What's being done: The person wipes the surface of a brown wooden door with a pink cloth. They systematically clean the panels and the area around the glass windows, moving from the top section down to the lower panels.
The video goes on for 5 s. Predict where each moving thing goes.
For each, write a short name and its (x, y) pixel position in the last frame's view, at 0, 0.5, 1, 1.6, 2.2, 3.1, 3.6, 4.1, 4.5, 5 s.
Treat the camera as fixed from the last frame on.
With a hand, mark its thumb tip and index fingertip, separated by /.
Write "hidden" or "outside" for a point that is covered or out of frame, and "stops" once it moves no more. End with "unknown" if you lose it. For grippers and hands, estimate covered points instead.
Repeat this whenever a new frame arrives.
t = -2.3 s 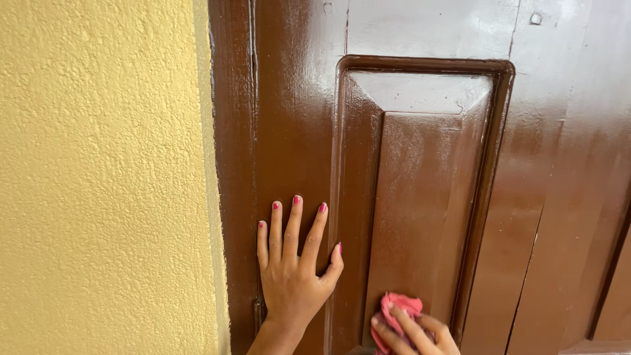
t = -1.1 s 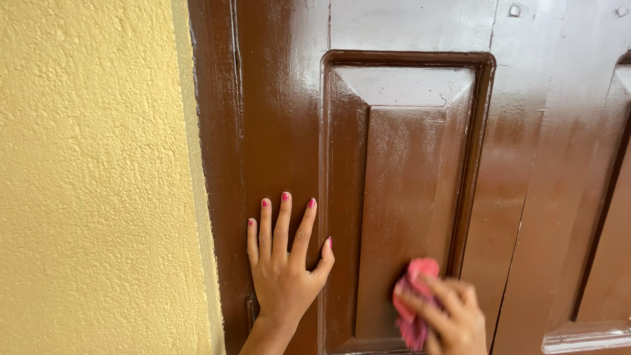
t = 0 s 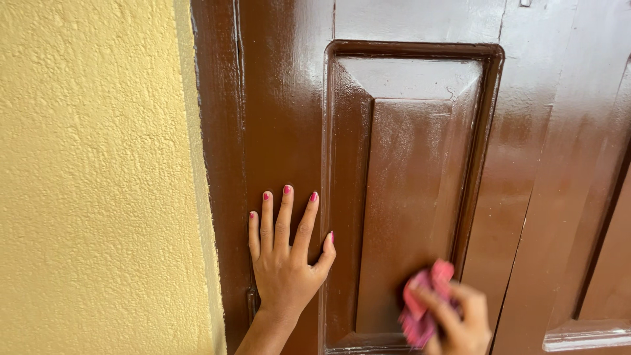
pink cloth: (424, 301) (450, 121) (422, 289) (382, 108) (446, 99) (422, 334) (344, 93) (341, 216) (339, 332) (444, 329)
left hand: (326, 233)/(313, 197) (326, 235)/(313, 199) (326, 234)/(313, 198) (325, 234)/(313, 199) (326, 234)/(313, 198) (326, 234)/(314, 198) (325, 234)/(312, 199) (300, 235)/(310, 199) stops
right hand: (415, 299)/(424, 277) (459, 149)/(461, 105) (426, 305)/(437, 276) (384, 129)/(372, 108) (462, 110)/(449, 90) (422, 342)/(428, 313) (358, 96)/(349, 77) (341, 235)/(337, 216) (332, 346)/(338, 338) (444, 339)/(445, 327)

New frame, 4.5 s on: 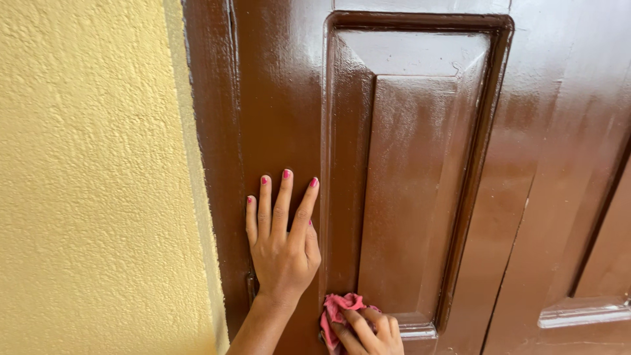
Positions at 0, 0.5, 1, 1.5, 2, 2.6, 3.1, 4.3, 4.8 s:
pink cloth: (341, 316) (445, 311) (454, 93) (429, 278) (466, 175) (417, 259) (423, 179) (374, 121) (383, 81)
left hand: (301, 217)/(312, 183) (302, 218)/(314, 185) (328, 220)/(314, 184) stops
right hand: (335, 330)/(340, 322) (445, 320)/(446, 309) (465, 118)/(462, 83) (422, 299)/(430, 266) (457, 197)/(463, 173) (405, 282)/(409, 255) (428, 208)/(411, 187) (372, 156)/(367, 138) (371, 111)/(367, 82)

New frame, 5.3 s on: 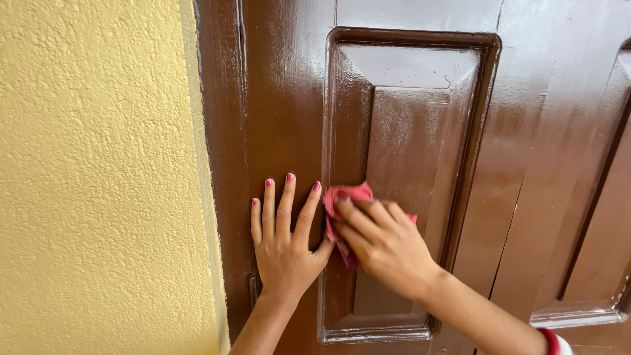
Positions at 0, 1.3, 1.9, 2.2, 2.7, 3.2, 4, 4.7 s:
pink cloth: (347, 212) (445, 143) (440, 114) (399, 88) (353, 115) (350, 198) (452, 222) (525, 30)
left hand: (328, 227)/(316, 188) (325, 240)/(329, 212) (327, 245)/(335, 223) (327, 246)/(334, 225) (326, 245)/(331, 225) (324, 248)/(327, 230) (409, 235)/(414, 209) (431, 211)/(422, 170)
right hand: (357, 237)/(342, 213) (430, 168)/(449, 141) (444, 141)/(443, 111) (385, 113)/(391, 80) (343, 147)/(342, 113) (361, 217)/(349, 202) (458, 254)/(448, 225) (508, 65)/(516, 15)

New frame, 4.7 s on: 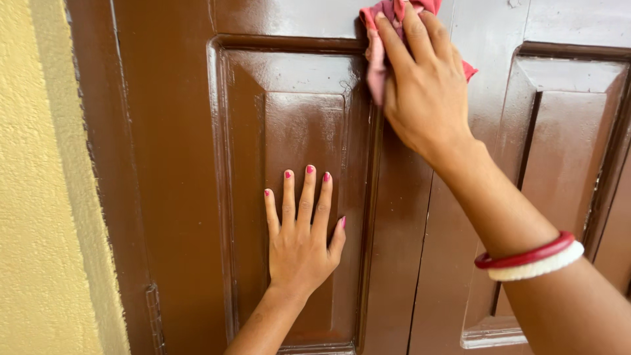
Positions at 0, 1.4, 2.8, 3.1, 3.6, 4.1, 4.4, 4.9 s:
pink cloth: (396, 37) (399, 73) (419, 42) (423, 64) (412, 142) (408, 202) (410, 235) (401, 307)
right hand: (389, 72)/(385, 23) (382, 95)/(369, 66) (413, 44)/(407, 19) (414, 75)/(402, 22) (400, 167)/(390, 131) (397, 216)/(389, 186) (398, 251)/(390, 221) (386, 323)/(379, 296)

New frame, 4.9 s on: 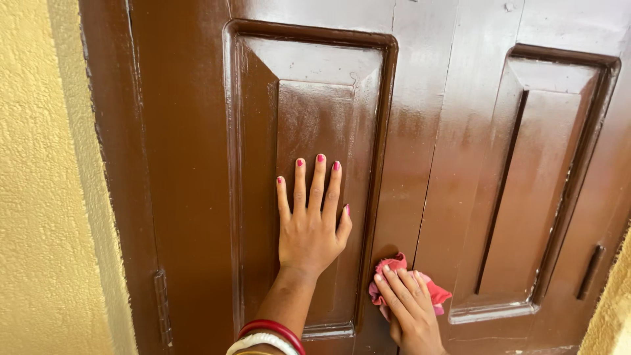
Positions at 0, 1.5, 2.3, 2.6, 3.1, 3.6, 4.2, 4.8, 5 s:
pink cloth: (401, 283) outside (439, 53) (461, 17) (481, 34) (532, 35) (492, 43) (486, 91) (470, 141)
right hand: (387, 298)/(382, 273) outside (409, 75)/(406, 53) (438, 25)/outside (457, 31)/(472, 6) (510, 31)/(537, 5) (458, 68)/(453, 36) (460, 118)/(457, 82) (447, 162)/(441, 141)

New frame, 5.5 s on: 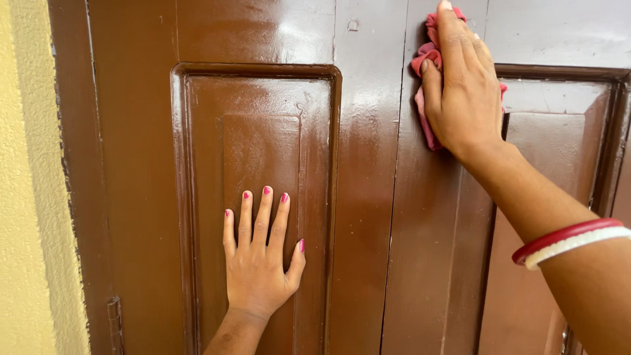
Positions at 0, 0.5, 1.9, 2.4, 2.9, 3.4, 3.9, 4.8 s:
pink cloth: (444, 77) (432, 182) (412, 229) (440, 92) (430, 155) (411, 234) (451, 92) (414, 215)
right hand: (425, 68)/(439, 19) (412, 183)/(409, 143) (390, 247)/(374, 211) (424, 67)/(426, 39) (410, 149)/(415, 111) (388, 258)/(365, 226) (438, 63)/(445, 32) (393, 240)/(370, 205)

